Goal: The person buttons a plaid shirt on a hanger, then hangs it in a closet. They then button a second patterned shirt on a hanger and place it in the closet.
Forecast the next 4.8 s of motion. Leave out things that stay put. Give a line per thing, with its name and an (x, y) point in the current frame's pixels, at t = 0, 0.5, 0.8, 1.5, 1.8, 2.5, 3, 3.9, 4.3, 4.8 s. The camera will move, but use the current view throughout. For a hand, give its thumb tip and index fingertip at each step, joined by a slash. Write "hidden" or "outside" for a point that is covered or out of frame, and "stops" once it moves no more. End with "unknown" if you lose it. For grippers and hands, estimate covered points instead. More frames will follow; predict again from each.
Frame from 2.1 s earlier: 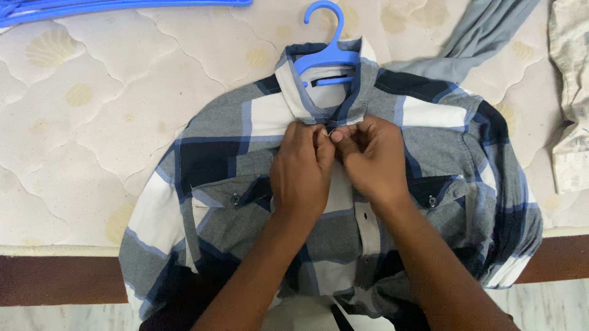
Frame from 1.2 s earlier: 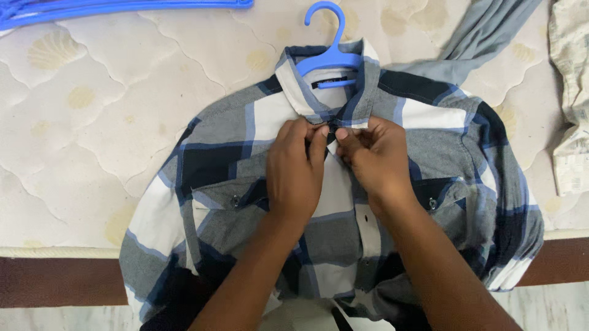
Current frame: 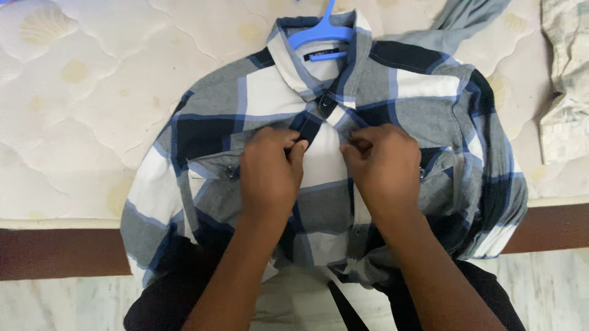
left hand: (303, 141)/(295, 135) (319, 140)/(316, 145) (321, 146)/(323, 148) (319, 148)/(319, 149) (321, 144)/(320, 149) (324, 146)/(323, 148) (329, 145)/(323, 149) (323, 141)/(317, 145) stops
right hand: (346, 149)/(356, 136) (351, 146)/(347, 143) (346, 155)/(342, 142) (330, 156)/(341, 149) (338, 151)/(338, 149) (338, 146)/(333, 148) (327, 151)/(334, 150) (336, 144)/(334, 147) stops

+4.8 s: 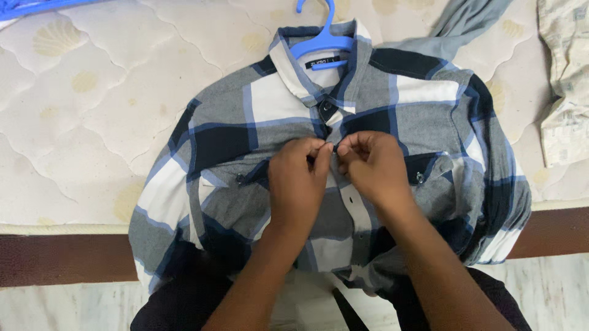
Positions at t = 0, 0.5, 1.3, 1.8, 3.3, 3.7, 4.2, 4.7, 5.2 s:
plaid shirt on a blue hanger: (332, 186) (327, 180) (324, 182) (323, 191) hidden (393, 240) (313, 170) stops
left hand: (330, 143)/(322, 145) (255, 96)/(248, 100) (220, 111)/(213, 92) (214, 107)/(205, 87) unknown
right hand: (339, 146)/(336, 153) (371, 113)/(378, 111) (384, 105)/(385, 81) (413, 107)/(431, 54) unknown

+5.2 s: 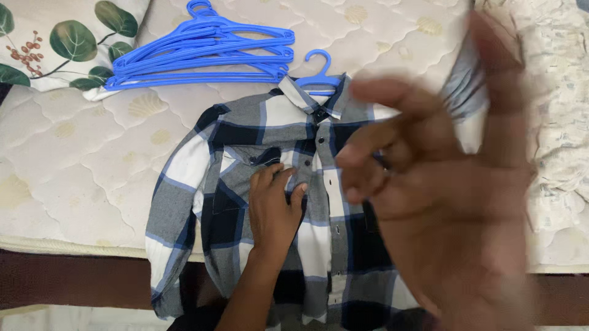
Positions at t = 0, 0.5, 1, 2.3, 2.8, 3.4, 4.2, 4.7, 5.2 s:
plaid shirt on a blue hanger: (318, 197) (318, 197) (318, 197) (318, 197) (324, 181) (323, 187) (321, 189) (329, 195) (328, 194)
left hand: (306, 187)/(293, 171) (306, 186)/(291, 169) (297, 190)/(290, 170) (310, 186)/(295, 167) (308, 175)/(304, 168) (307, 178)/(307, 180) (296, 172)/(296, 174) (314, 190)/(317, 190) (320, 194)/(321, 195)
right hand: (464, 228)/(454, 101) (354, 163)/(364, 120) (236, 148)/(243, 119) (341, 185)/(339, 179) (325, 183)/(327, 178) (323, 187)/(329, 186) (329, 190)/(330, 189) (344, 185)/(339, 186) (336, 198)/(333, 195)

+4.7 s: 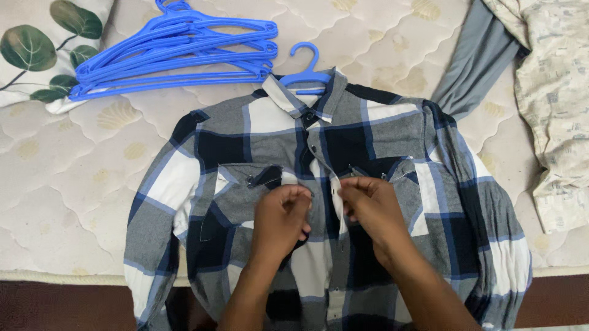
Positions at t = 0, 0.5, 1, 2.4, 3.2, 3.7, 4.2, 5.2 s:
right hand: (341, 189)/(336, 189) (333, 203)/(330, 198) (333, 197)/(332, 200) (332, 192)/(327, 195) (326, 200)/(326, 200) (324, 199)/(325, 199) (330, 197)/(328, 198) (334, 196)/(331, 194)

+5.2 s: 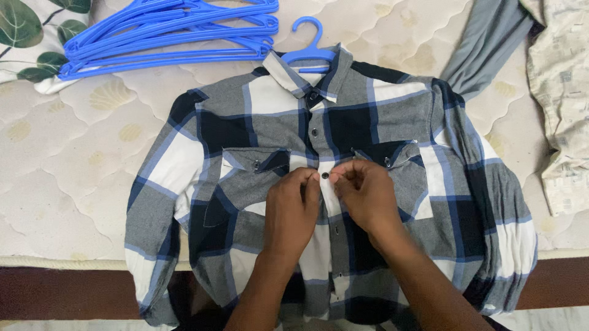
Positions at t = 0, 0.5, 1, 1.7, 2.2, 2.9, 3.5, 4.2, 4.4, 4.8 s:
plaid shirt on a blue hanger: (325, 188) (328, 198) (328, 203) stops
left hand: (317, 175)/(320, 181) (296, 187)/(297, 186) (303, 239)/(296, 230) (321, 242)/(317, 246) (326, 241)/(329, 245) (330, 242)/(333, 247) (330, 243)/(333, 246) (329, 244)/(326, 247) (328, 244)/(326, 246) (328, 243)/(324, 243)
right hand: (336, 179)/(333, 178) (342, 191)/(344, 186) (343, 250)/(342, 246) (340, 247)/(344, 241) (357, 250)/(350, 244) (344, 251)/(338, 247) (347, 249)/(340, 245) (338, 249)/(336, 246) (339, 245)/(338, 246) (336, 240)/(335, 244)

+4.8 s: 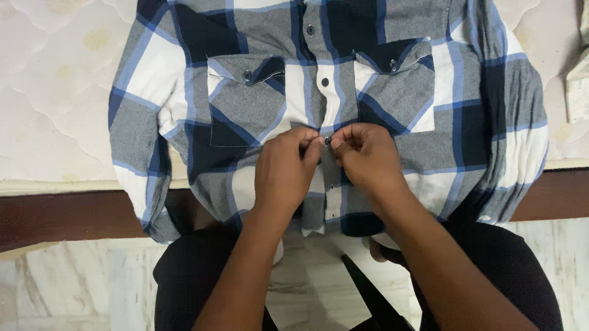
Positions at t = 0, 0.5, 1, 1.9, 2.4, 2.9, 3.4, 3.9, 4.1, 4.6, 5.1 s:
plaid shirt on a blue hanger: (326, 105) (328, 105) (331, 111) (328, 117) (330, 125) (328, 129) stops
left hand: (322, 138)/(318, 140) (311, 135)/(305, 138) (290, 177)/(284, 173) (317, 210)/(315, 208) (329, 197)/(329, 195) (332, 198)/(330, 194) (330, 198)/(330, 196) (331, 193)/(327, 200) (338, 199)/(331, 197) (332, 197)/(328, 201) (330, 193)/(324, 198)
right hand: (331, 140)/(329, 145) (339, 144)/(341, 140) (323, 186)/(343, 189) (354, 204)/(350, 192) (344, 202)/(342, 192) (342, 199)/(341, 192) (334, 201)/(338, 198) (347, 200)/(341, 196) (342, 203)/(335, 201) (339, 202)/(339, 200) (339, 198)/(340, 197)

